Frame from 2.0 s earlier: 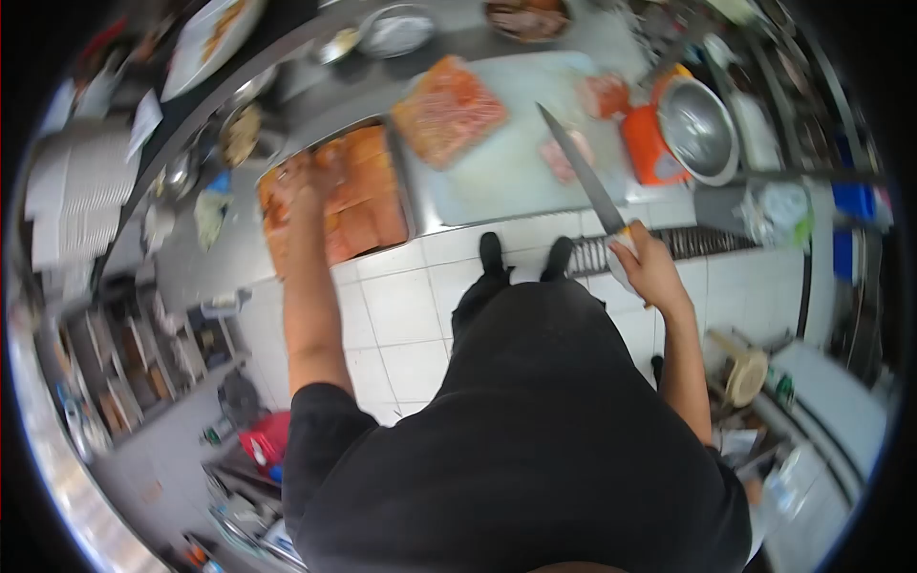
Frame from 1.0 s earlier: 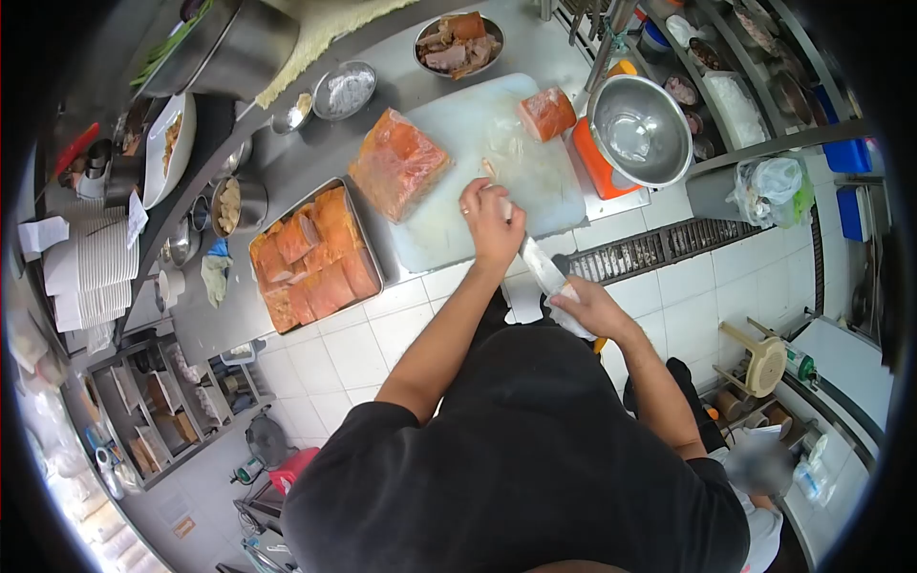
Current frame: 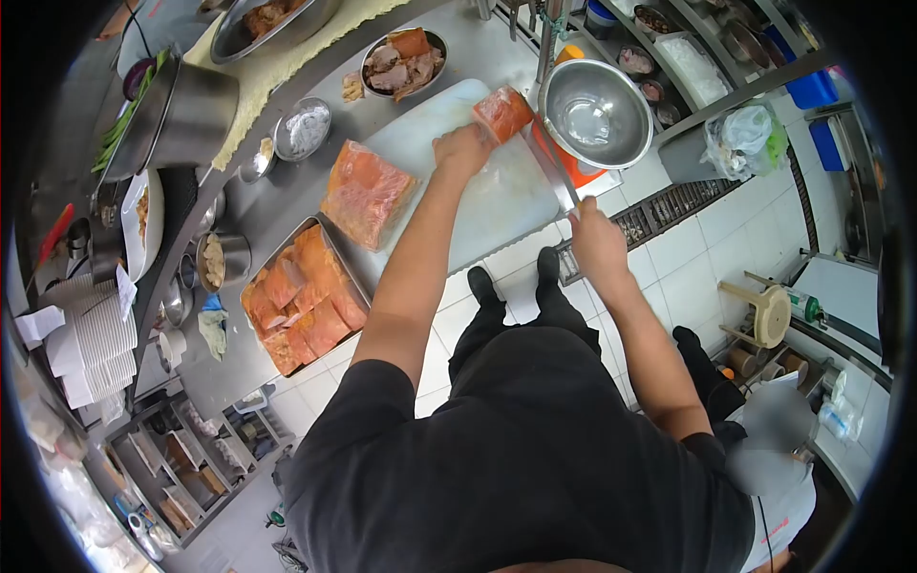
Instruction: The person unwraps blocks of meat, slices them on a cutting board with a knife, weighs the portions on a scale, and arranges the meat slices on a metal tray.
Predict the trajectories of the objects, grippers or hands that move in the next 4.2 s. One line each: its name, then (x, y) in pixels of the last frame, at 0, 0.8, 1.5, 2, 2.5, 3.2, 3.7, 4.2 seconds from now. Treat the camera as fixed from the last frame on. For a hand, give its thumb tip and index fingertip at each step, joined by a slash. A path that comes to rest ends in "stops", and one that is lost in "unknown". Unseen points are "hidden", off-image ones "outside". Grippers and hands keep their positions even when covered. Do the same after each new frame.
long knife with cloth-wrapped yellow handle: (559, 183) (552, 222) (547, 215) (547, 222) (551, 259) (564, 236) (726, 246) (722, 252)
small block of meat: (503, 115) (471, 155) (465, 151) (467, 175) stops
clear plastic wrap: (494, 119) (442, 161) (431, 182) hidden hidden hidden (687, 229) (736, 160)
left hand: (496, 146)/(477, 137) (422, 144)/(434, 146) (437, 179)/(443, 175) (311, 76)/(305, 72) (359, 59)/(350, 56) (375, 61)/(361, 54) (685, 212)/(682, 198) (746, 164)/(739, 150)
right hand: (573, 217)/(586, 211) (564, 254)/(578, 247) (560, 251)/(577, 245) (567, 269)/(582, 265) (557, 310)/(574, 307) (595, 295)/(604, 283) (732, 276)/(730, 272) (728, 272)/(726, 275)

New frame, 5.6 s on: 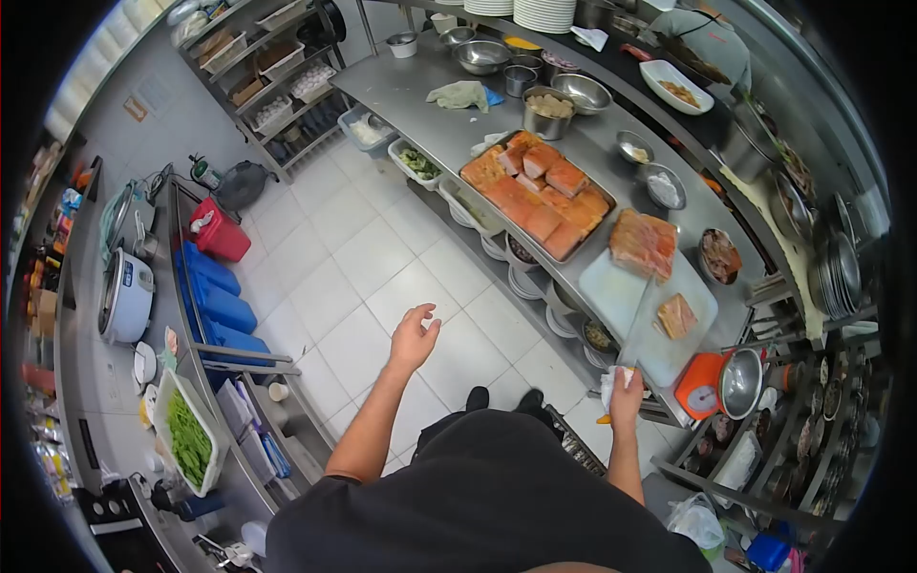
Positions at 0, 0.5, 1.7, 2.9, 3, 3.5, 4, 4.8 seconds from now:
long knife with cloth-wrapped yellow handle: (630, 351) (634, 311) (605, 332) (650, 389) (658, 392) (675, 405) (673, 394) (672, 383)
empty steel bowl: (457, 36) (457, 36) (432, 45) (828, 224) (838, 207) (824, 139) hidden hidden
left hand: (439, 322)/(434, 306) (419, 179)/(412, 173) (400, 66)/(403, 71) (833, 184)/(826, 195) (839, 177)/(833, 189) (855, 203)/(850, 179) (680, 337)/(703, 313) (670, 313)/(668, 299)
right hand: (620, 370)/(623, 371) (619, 335)/(622, 339) (570, 332)/(568, 346) (627, 418)/(629, 427) (641, 420)/(643, 428) (661, 431)/(666, 434) (663, 425)/(663, 429) (664, 403)/(662, 407)

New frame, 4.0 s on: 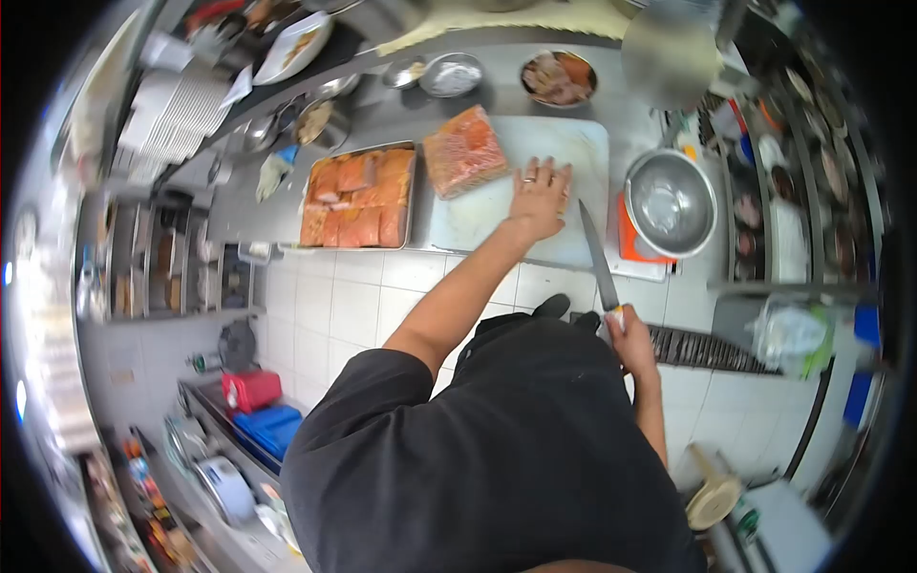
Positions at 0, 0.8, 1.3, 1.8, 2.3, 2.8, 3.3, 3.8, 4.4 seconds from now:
long knife with cloth-wrapped yellow handle: (602, 272) (589, 263) (581, 242) (571, 231) (569, 221) (573, 230) (569, 223) (550, 169) (574, 225)
small block of meat: (542, 183) (534, 194) (544, 192) (546, 189) (549, 193) (549, 193) (549, 194) (548, 193) (575, 165)
left hand: (564, 207)/(562, 164) (525, 197)/(520, 182) (537, 219)/(541, 165) (543, 208)/(540, 165) (547, 211)/(545, 169) (547, 210)/(544, 171) (546, 210)/(545, 171) (544, 214)/(544, 170) (597, 205)/(597, 134)
right hand: (609, 316)/(620, 315) (591, 294)/(602, 293) (576, 278)/(593, 278) (577, 275)/(593, 276) (577, 259)/(585, 260) (582, 269)/(589, 270) (582, 267)/(584, 263) (565, 223)/(569, 218) (574, 258)/(586, 253)

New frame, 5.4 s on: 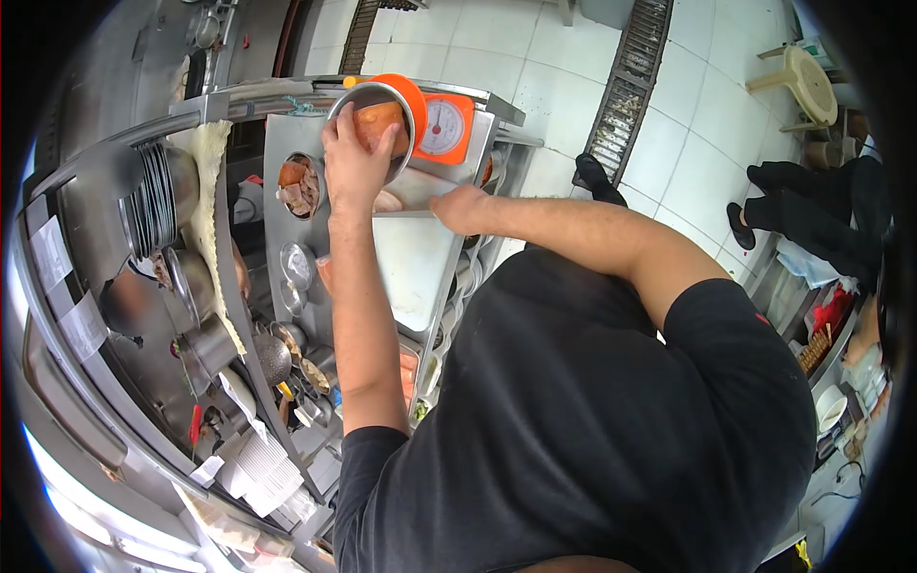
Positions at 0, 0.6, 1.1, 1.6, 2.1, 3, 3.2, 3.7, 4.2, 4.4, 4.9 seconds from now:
long knife with cloth-wrapped yellow handle: (415, 213) (408, 214) (406, 218) (429, 240) (426, 241) (392, 243) (383, 250) (395, 248) (453, 245) (438, 253) (332, 216)
small block of meat: (380, 126) (388, 128) (390, 245) (407, 251) (405, 250) (377, 351) (379, 395) stops
thin slices of meat: (387, 201) (387, 201) (387, 201) (387, 201) (387, 201) (387, 201) (387, 201) (387, 201) (403, 202) (409, 195) (310, 181)
left hand: (396, 128)/(348, 105) (381, 151)/(369, 99) (409, 250)/(367, 246) (427, 251)/(387, 248) (423, 247)/(389, 247) (381, 348)/(360, 358) (379, 391)/(365, 406) (377, 386)/(364, 404) (398, 237)/(364, 227) (402, 210)/(381, 203) (274, 181)/(277, 178)
right hand: (453, 219)/(445, 210) (447, 219)/(441, 207) (444, 225)/(446, 210) (471, 251)/(473, 237) (467, 245)/(464, 238) (426, 246)/(419, 225) (421, 256)/(416, 238) (435, 273)/(441, 253) (461, 264)/(473, 253) (442, 268)/(453, 259) (355, 232)/(365, 219)

